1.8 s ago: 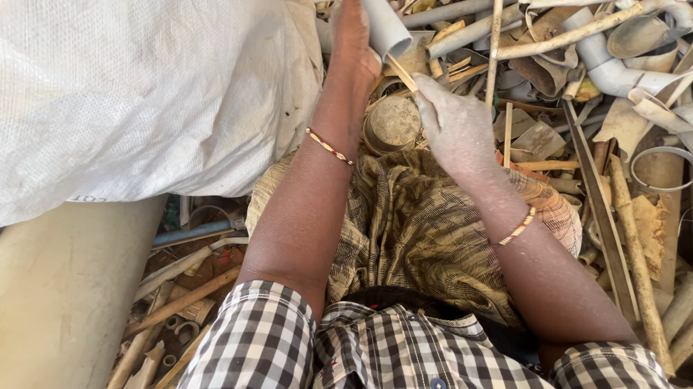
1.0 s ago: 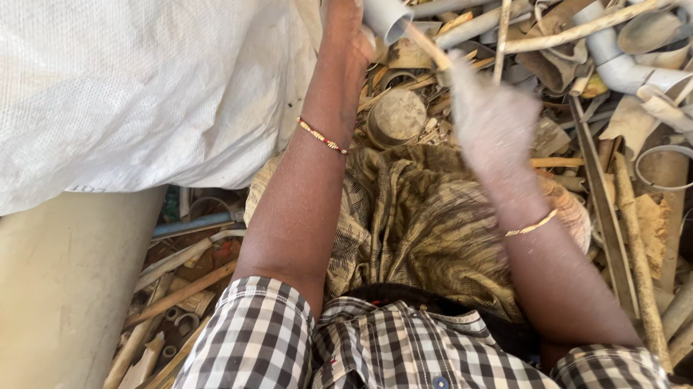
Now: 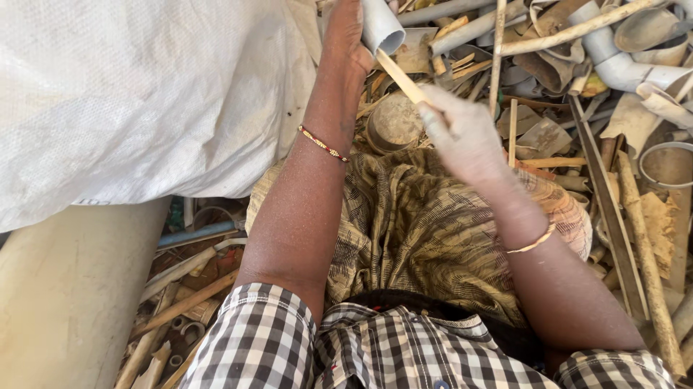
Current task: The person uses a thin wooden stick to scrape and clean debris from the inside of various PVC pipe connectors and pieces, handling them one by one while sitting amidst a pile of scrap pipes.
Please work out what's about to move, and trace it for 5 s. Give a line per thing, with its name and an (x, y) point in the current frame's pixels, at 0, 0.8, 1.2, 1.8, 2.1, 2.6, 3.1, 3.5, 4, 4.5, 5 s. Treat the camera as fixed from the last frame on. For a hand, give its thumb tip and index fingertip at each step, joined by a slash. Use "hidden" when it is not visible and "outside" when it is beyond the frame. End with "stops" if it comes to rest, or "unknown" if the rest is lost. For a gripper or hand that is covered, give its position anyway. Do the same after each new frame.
short grey PVC pipe: (379, 22) (407, 91) (410, 101) (363, 10) (354, 7) outside outside outside outside (377, 2) (381, 5)
thin flat wooden stick: (405, 82) (540, 60) (518, 69) (469, 64) (435, 79) (431, 54) (425, 52) (409, 59) (415, 65) stops
left hand: outside (416, 107)/(404, 80) (415, 112)/(410, 86) (351, 25)/outside (346, 32)/outside (370, 22)/outside (388, 5)/outside (391, 4)/outside (398, 12)/outside (399, 16)/(388, 1) (403, 22)/(388, 5)
right hand: (427, 101)/(414, 92) (554, 84)/(558, 83) (535, 89)/(534, 87) (493, 87)/(486, 79) (454, 94)/(453, 91) (442, 67)/(446, 60) (430, 76)/(446, 69) (429, 80)/(434, 80) (432, 76)/(432, 88) (439, 75)/(433, 69) (431, 85)/(430, 100)

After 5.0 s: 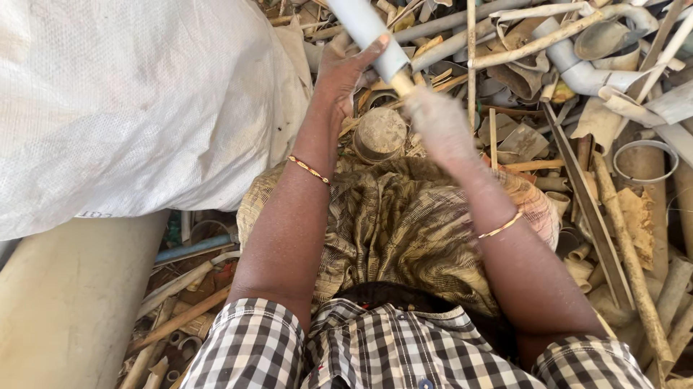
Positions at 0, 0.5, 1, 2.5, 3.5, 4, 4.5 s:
short grey PVC pipe: (367, 30) (358, 31) (342, 38) (360, 56) (373, 32) (347, 50) (374, 42)
thin flat wooden stick: (403, 84) (389, 92) (374, 100) (399, 98) (416, 87) stops
left hand: (388, 44)/(373, 30) (377, 36)/(370, 30) (340, 14)/(352, 19) (355, 28)/(359, 26) (363, 41)/(352, 19) (346, 22)/(339, 19) (361, 26)/(351, 23)
right hand: (416, 99)/(416, 112) (398, 112)/(398, 132) (384, 119)/(385, 139) (401, 110)/(398, 125) (402, 109)/(398, 113) (393, 91)/(391, 98) (400, 93)/(392, 94)

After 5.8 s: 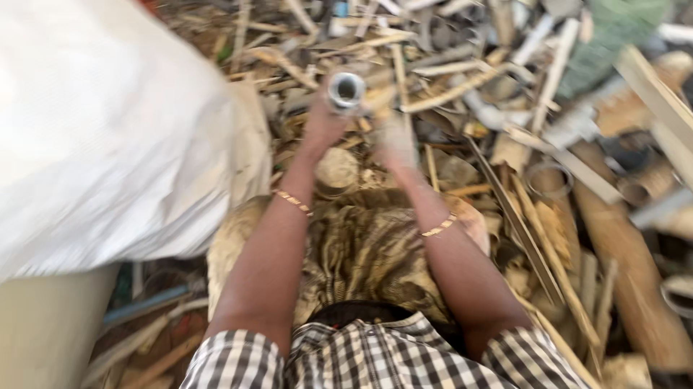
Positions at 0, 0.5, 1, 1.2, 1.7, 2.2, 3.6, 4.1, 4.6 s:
thin flat wooden stick: hidden (415, 79) (386, 92) (396, 87) (367, 70) (360, 84) (334, 82) (373, 109) hidden
white PVC elbow connector: hidden hidden hidden hidden hidden hidden (484, 206) (397, 126) (394, 140)
left hand: (368, 103)/(352, 74) (361, 118)/(359, 85) (21, 88)/outside (17, 111)/outside (144, 64)/(110, 37) (362, 132)/(368, 131) (333, 115)/(336, 115) (391, 118)/(389, 126) (395, 118)/(403, 128)
right hand: (374, 134)/(373, 130) (409, 109)/(401, 116) (386, 118)/(380, 126) (401, 121)/(395, 129) (367, 105)/(356, 104) (381, 131)/(372, 133) (487, 215)/(481, 221) (421, 130)/(411, 145) (429, 111)/(409, 113)

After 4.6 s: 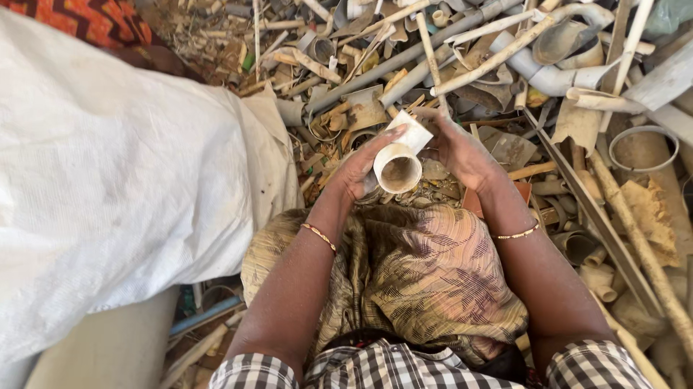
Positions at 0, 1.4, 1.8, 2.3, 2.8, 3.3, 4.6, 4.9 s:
thin flat wooden stick: hidden (480, 71) (383, 90) (351, 116) (354, 120) (342, 138) (329, 135) (330, 136)
white PVC elbow connector: (402, 151) (361, 75) (316, 72) (300, 87) (321, 93) (330, 100) (318, 91) (329, 93)
left hand: (397, 130)/(412, 134) (360, 67)/(338, 77) (278, 62)/(307, 53) (274, 65)/(293, 66) (290, 75)/(308, 75) (301, 78)/(321, 74) (285, 75)/(308, 67) (294, 76)/(318, 70)
right hand: (436, 115)/(417, 116) (485, 94)/(489, 70) (407, 118)/(398, 102) (376, 136)/(373, 122) (363, 147)/(376, 144) (370, 161)/(361, 133) (355, 165)/(344, 136) (355, 159)/(344, 133)

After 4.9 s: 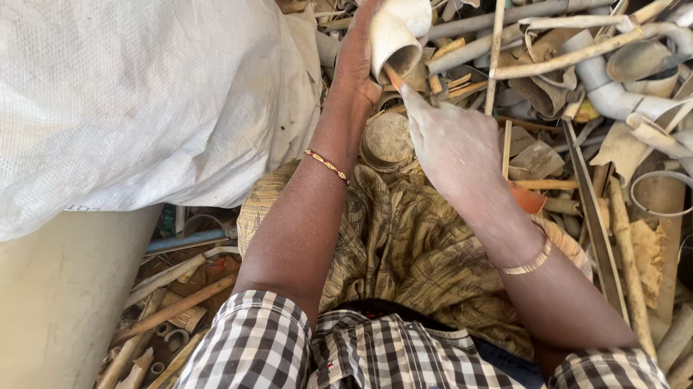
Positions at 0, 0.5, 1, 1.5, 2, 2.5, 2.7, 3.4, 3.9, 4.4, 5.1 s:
thin flat wooden stick: (394, 78) (387, 80) (380, 84) (403, 67) (424, 54) (416, 89) (406, 84) (410, 73) (416, 54) (392, 60) (404, 60)
white PVC elbow connector: (397, 32) (378, 34) (371, 35) (375, 28) (374, 27) (389, 36) (379, 40) (390, 23) (390, 40) (375, 34) (381, 37)
left hand: outside/(389, 3) (346, 3)/(366, 6) (348, 3)/(361, 9) outside/(362, 3) outside/(354, 6) (359, 3)/(380, 12) (360, 5)/(380, 8) outside outside/(394, 1) outside outside
right hand: (414, 111)/(409, 79) (415, 112)/(412, 80) (419, 113)/(418, 82) (418, 86)/(421, 80) (446, 80)/(447, 72) (421, 103)/(428, 96) (416, 103)/(412, 94) (415, 91)/(415, 78) (425, 78)/(427, 67) (405, 92)/(400, 76) (406, 88)/(409, 79)

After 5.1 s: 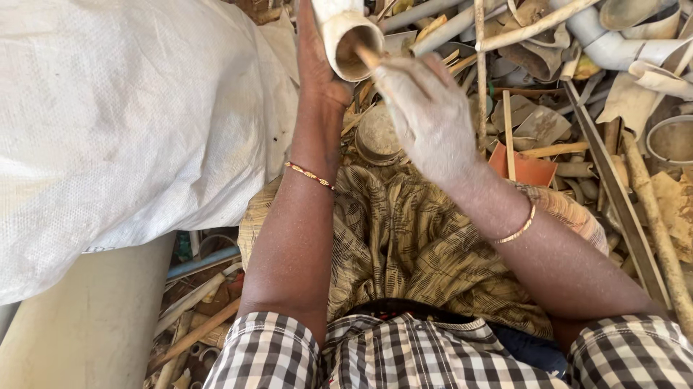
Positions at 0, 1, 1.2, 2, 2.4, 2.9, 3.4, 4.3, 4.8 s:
thin flat wooden stick: (369, 57) (376, 69) (399, 89) (342, 69) (339, 84) (350, 77) (343, 74) (355, 71) (381, 79)
white PVC elbow connector: (349, 35) (348, 28) (360, 15) (337, 8) (338, 26) (341, 33) (339, 28) (335, 34) (336, 36)
left hand: outside (313, 12)/(333, 10) (344, 5)/(352, 0) outside outside/(323, 4) (304, 7)/(328, 12) (296, 5)/(320, 8) (296, 9)/(314, 17) (308, 9)/(315, 17)
right hand: (377, 85)/(378, 75) (395, 87)/(388, 74) (386, 80)/(384, 71) (377, 109)/(366, 94) (365, 103)/(360, 94) (369, 96)/(369, 90) (372, 110)/(365, 100) (383, 84)/(380, 86) (397, 81)/(396, 81)

